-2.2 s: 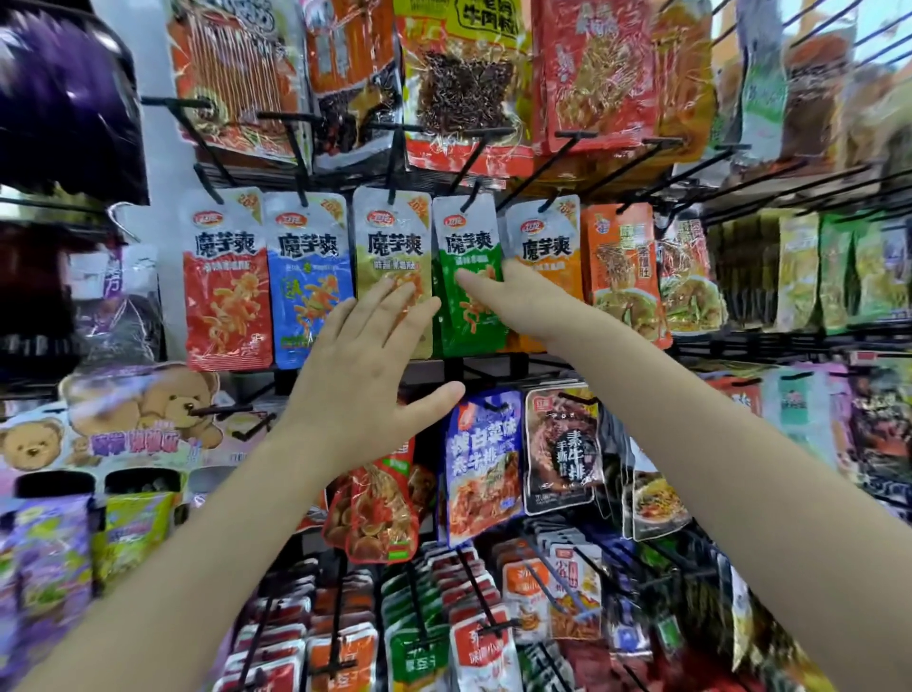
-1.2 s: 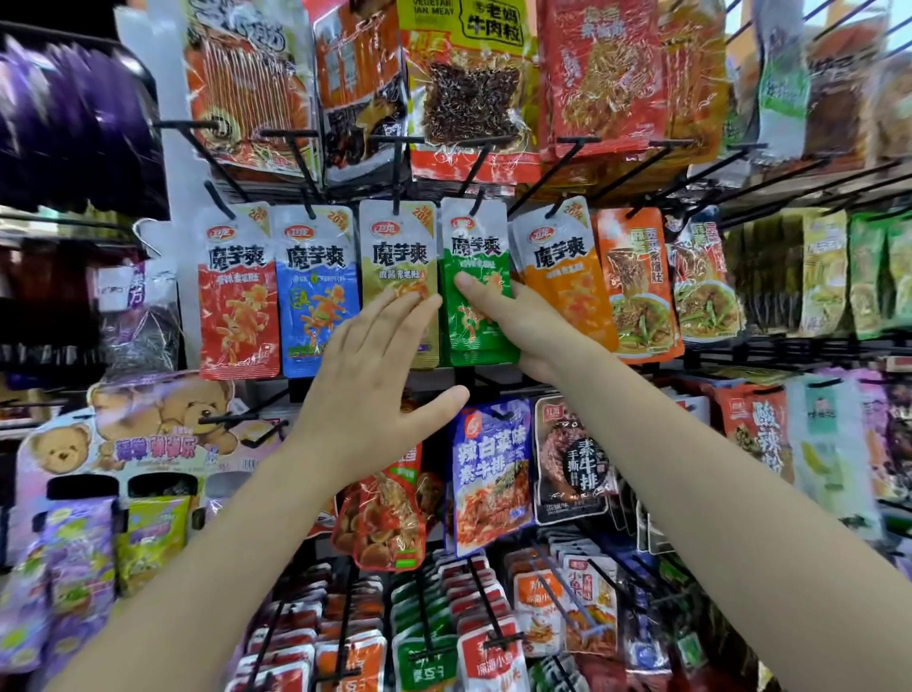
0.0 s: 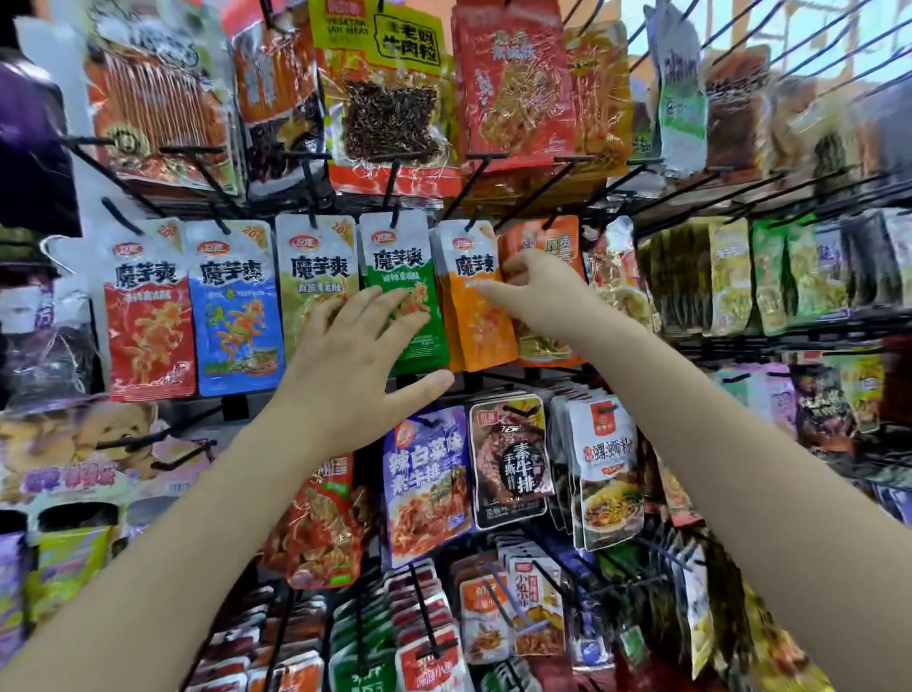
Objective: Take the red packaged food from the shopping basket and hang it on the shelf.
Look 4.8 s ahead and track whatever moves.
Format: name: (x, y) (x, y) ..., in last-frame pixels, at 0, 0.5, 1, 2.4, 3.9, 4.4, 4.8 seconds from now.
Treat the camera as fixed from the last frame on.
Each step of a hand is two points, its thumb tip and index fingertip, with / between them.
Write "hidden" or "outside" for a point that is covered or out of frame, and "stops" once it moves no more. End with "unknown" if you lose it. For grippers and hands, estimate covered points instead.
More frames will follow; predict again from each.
orange noodle snack packets: (546, 285) (546, 285) (546, 285) (547, 292) (585, 291) (580, 281) (580, 281)
left hand: (447, 366)/(427, 304) (446, 369)/(429, 314) (448, 368)/(429, 311) (535, 379)/(509, 319) (622, 353)/(581, 291) (651, 314)/(581, 260) (615, 289)/(560, 251)
right hand: (472, 277)/(505, 263) (445, 290)/(448, 301) (447, 292)/(444, 294) (522, 280)/(520, 290) (649, 251)/(651, 247) (612, 284)/(635, 271) (612, 273)/(619, 275)

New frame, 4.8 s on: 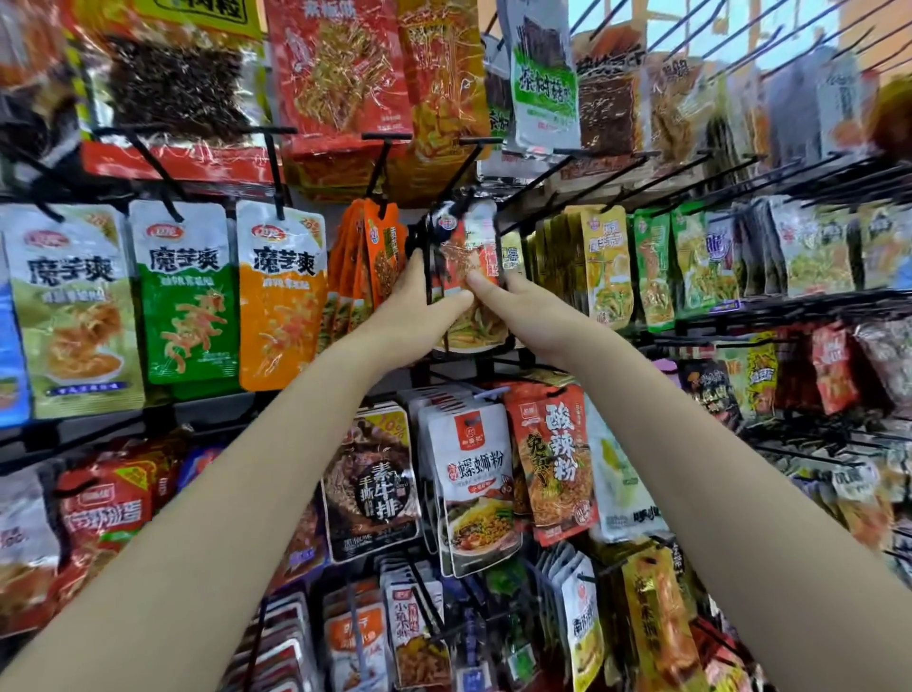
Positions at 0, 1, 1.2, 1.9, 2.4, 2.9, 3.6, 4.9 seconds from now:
orange noodle snack packets: (365, 281) (365, 281) (365, 281) (365, 281) (384, 293) stops
left hand: (469, 286)/(419, 244) (465, 278)/(422, 250) (476, 282)/(426, 254) (403, 322)/(409, 286) (371, 319)/(352, 266) (281, 300)/(274, 266) (263, 327)/(252, 340) outside
right hand: (465, 268)/(492, 270) (476, 239)/(491, 262) (486, 247)/(494, 266) (479, 262)/(484, 263) (412, 306)/(433, 285) (438, 285)/(442, 285) (304, 299)/(346, 318) (93, 349)/(155, 373)

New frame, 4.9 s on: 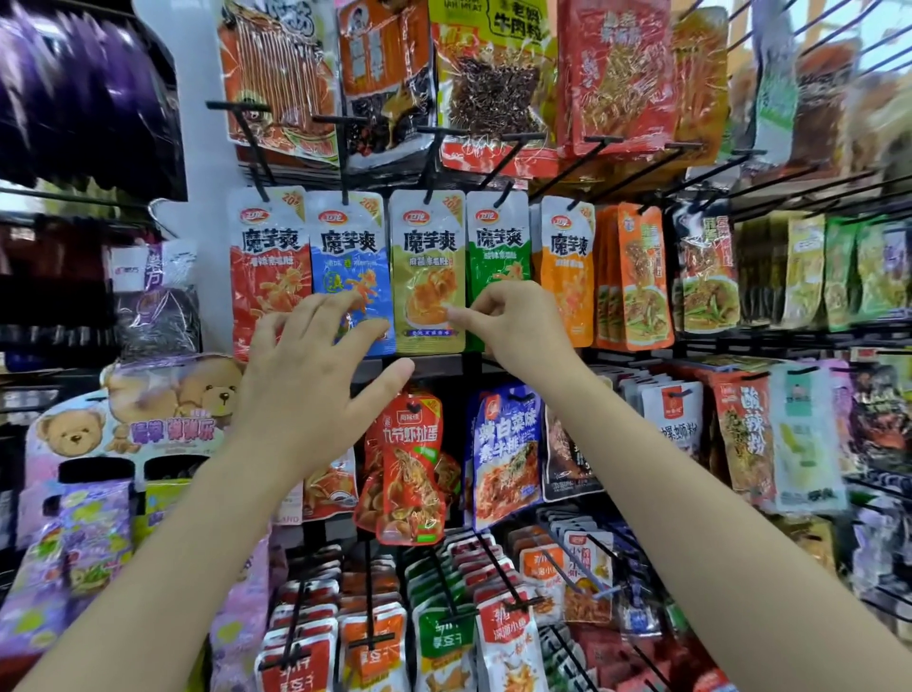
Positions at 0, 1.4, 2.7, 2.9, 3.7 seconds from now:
left hand: (402, 361)/(375, 333) (616, 289)/(610, 259) (626, 318)/(608, 255) (626, 308)/(599, 253) (654, 306)/(611, 250)
right hand: (444, 304)/(474, 327) (815, 235)/(820, 250) (644, 299)/(643, 294) (642, 294)/(644, 291) (680, 293)/(694, 291)

